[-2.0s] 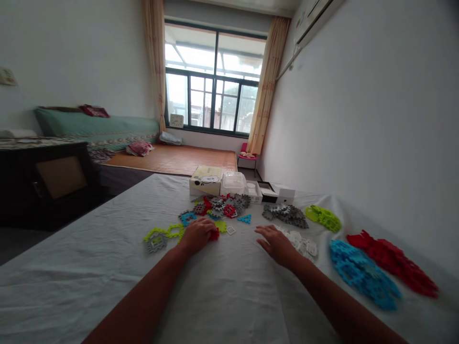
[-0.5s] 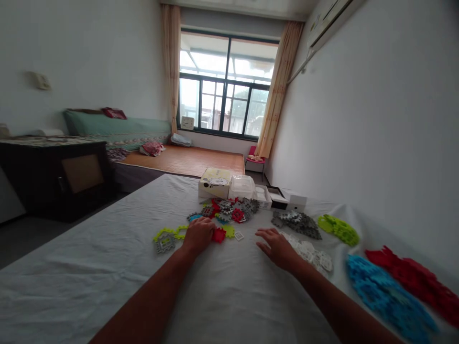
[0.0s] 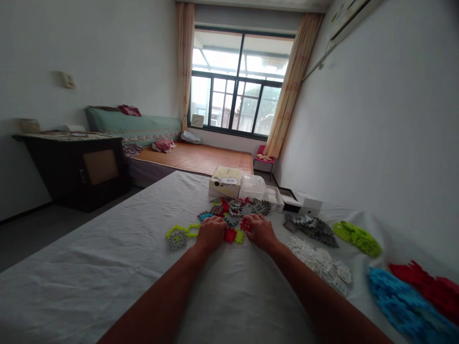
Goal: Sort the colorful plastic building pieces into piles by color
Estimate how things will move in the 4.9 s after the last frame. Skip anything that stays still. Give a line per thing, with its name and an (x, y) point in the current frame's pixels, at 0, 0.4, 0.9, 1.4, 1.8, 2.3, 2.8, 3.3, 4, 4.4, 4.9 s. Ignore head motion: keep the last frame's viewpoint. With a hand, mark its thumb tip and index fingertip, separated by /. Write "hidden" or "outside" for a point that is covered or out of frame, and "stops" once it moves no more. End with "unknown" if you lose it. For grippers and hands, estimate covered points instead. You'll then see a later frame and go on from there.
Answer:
red window tile: (245, 225) (321, 250) outside hidden hidden hidden hidden hidden hidden hidden hidden
red square tile: (229, 235) (229, 235) (229, 235) (229, 235) (235, 252) (414, 274) outside hidden hidden hidden hidden
lime green arch frame tile: (176, 232) (176, 232) (176, 232) (176, 232) (176, 232) (176, 232) (176, 232) (199, 232) (206, 240) stops
gray toothed tile: hidden hidden hidden hidden hidden hidden (227, 238) (227, 238) (236, 251) (302, 216) hidden
left hand: (224, 230)/(227, 233) (222, 227)/(226, 230) (224, 227)/(228, 229) (222, 226)/(231, 223) (216, 223)/(225, 219) (234, 232)/(238, 231) (218, 217)/(223, 214) (197, 218)/(196, 214) (205, 215)/(210, 211) (208, 217)/(215, 214) (209, 218)/(216, 216)
right hand: (249, 231)/(243, 218) (328, 262)/(323, 245) outside (274, 257)/(269, 242) (237, 260)/(230, 247) (405, 279)/(401, 267) outside (270, 254)/(264, 247) (237, 255)/(235, 250) (309, 213)/(305, 211) (238, 264)/(230, 251)

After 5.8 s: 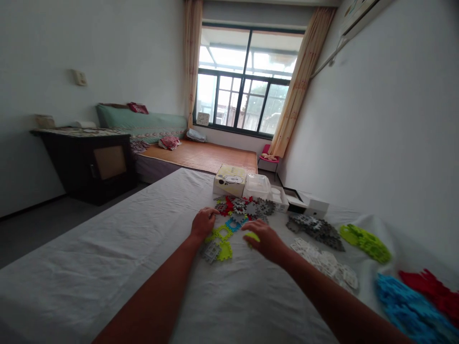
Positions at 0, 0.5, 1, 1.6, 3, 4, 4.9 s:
lime green square tile: (251, 236) (251, 236) (251, 236) (261, 247) hidden hidden hidden
small lime green tile: hidden hidden hidden hidden hidden (249, 230) (365, 233)
gray window tile: (211, 250) (225, 236) (309, 215) hidden hidden hidden hidden
right hand: (247, 237)/(243, 231) (226, 242)/(221, 245) (313, 214)/(312, 208) (258, 254)/(245, 242) (248, 222)/(244, 218) (248, 239)/(240, 228) (372, 228)/(379, 229)

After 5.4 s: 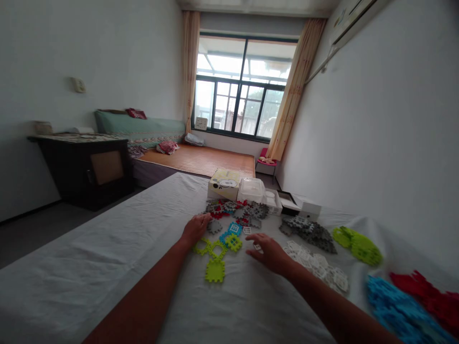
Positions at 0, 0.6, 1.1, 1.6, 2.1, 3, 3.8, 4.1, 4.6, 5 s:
lime green square tile: (215, 271) (215, 271) (215, 271) (212, 273) (251, 279) hidden hidden hidden hidden hidden
lime green open frame tile: (217, 249) (217, 249) (217, 249) (217, 249) (217, 249) (217, 249) (260, 250) (343, 233) hidden hidden
lime green window tile: (233, 243) (284, 243) (353, 233) hidden hidden hidden hidden hidden hidden hidden
right hand: (250, 249)/(246, 240) (288, 252)/(286, 244) (356, 229)/(358, 228) (213, 290)/(212, 265) (251, 295)/(250, 276) (277, 229)/(273, 224) (266, 261)/(253, 244) (343, 232)/(338, 223) (284, 224)/(280, 217) (200, 261)/(202, 251)

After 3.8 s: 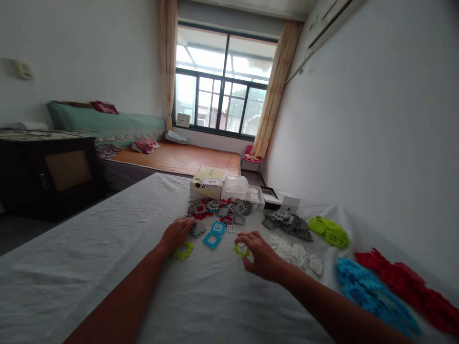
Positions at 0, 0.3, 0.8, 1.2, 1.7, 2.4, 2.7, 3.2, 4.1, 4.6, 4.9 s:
lime green open frame tile: (242, 249) (317, 224) hidden hidden hidden hidden hidden hidden hidden hidden hidden
lime green arch frame tile: (183, 250) (183, 250) (183, 250) (181, 254) (270, 230) hidden hidden hidden hidden hidden hidden
bunch of gray and red tiles: (220, 209) (220, 209) (220, 209) (220, 209) (220, 209) (220, 209) (218, 210) (217, 219) (213, 220) (205, 223) (213, 235)
left hand: (195, 219)/(197, 226) (195, 218)/(197, 225) (195, 218)/(197, 226) (191, 216)/(196, 224) (195, 219)/(196, 225) (193, 216)/(195, 224) (188, 214)/(193, 218) (189, 215)/(194, 218) (187, 214)/(191, 214) (183, 213)/(184, 209) (190, 216)/(194, 215)
right hand: (249, 259)/(236, 243) (319, 222)/(314, 214) (266, 220)/(262, 214) (180, 268)/(182, 257) (277, 240)/(271, 231) (278, 204)/(275, 201) (239, 209)/(239, 205) (227, 202)/(227, 204) (225, 203)/(224, 209) (186, 213)/(187, 212) (220, 205)/(219, 206)

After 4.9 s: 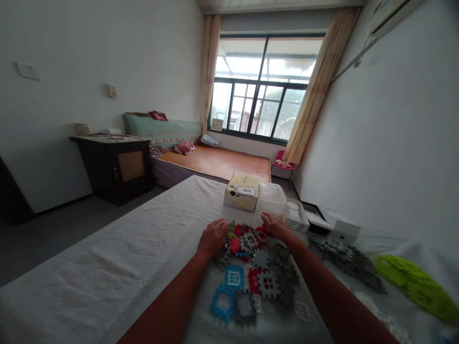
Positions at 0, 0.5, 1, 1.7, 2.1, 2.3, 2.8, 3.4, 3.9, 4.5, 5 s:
bunch of gray and red tiles: (252, 253) (257, 258) (254, 266) stops
white window insert: (302, 311) (325, 312) (349, 313) (381, 327) hidden hidden hidden hidden hidden hidden hidden
gray toothed tile: hidden hidden hidden hidden hidden (268, 261) (261, 243) (341, 246) (313, 247) hidden hidden
left hand: (227, 225)/(230, 223) (226, 225)/(230, 226) (231, 226)/(228, 231) (225, 227)/(226, 229) (229, 234)/(229, 238) (236, 234)/(235, 234) (248, 239)/(249, 237) (254, 244)/(260, 241) (255, 249)/(261, 246) (256, 253)/(259, 252) (254, 251)/(257, 250)
right hand: (257, 218)/(255, 217) (282, 273)/(285, 258) (304, 271)/(293, 267) (333, 283)/(328, 279) (279, 310)/(271, 284) (272, 271)/(266, 259) (266, 252)/(261, 240) (351, 240)/(348, 240) (316, 239)/(307, 230) (297, 233)/(292, 222) (266, 262)/(262, 254)

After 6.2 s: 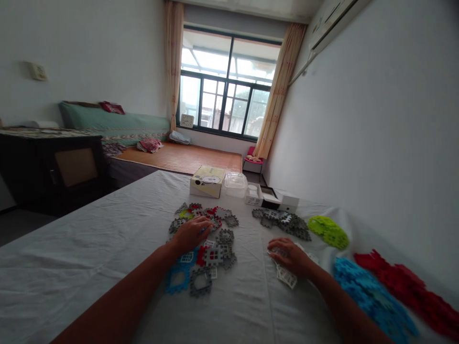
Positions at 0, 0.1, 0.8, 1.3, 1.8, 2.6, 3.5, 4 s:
gray toothed tile: (225, 236) (225, 236) (225, 236) (233, 222) (283, 215) hidden hidden hidden
gray square tile: hidden hidden hidden hidden hidden (225, 250) (268, 212) hidden
right hand: (273, 254)/(268, 250) (280, 248)/(275, 244) (243, 241)/(235, 236) (241, 223)/(237, 223) (284, 212)/(285, 209) (227, 264)/(219, 247) (272, 210)/(272, 210) (244, 229)/(241, 224)

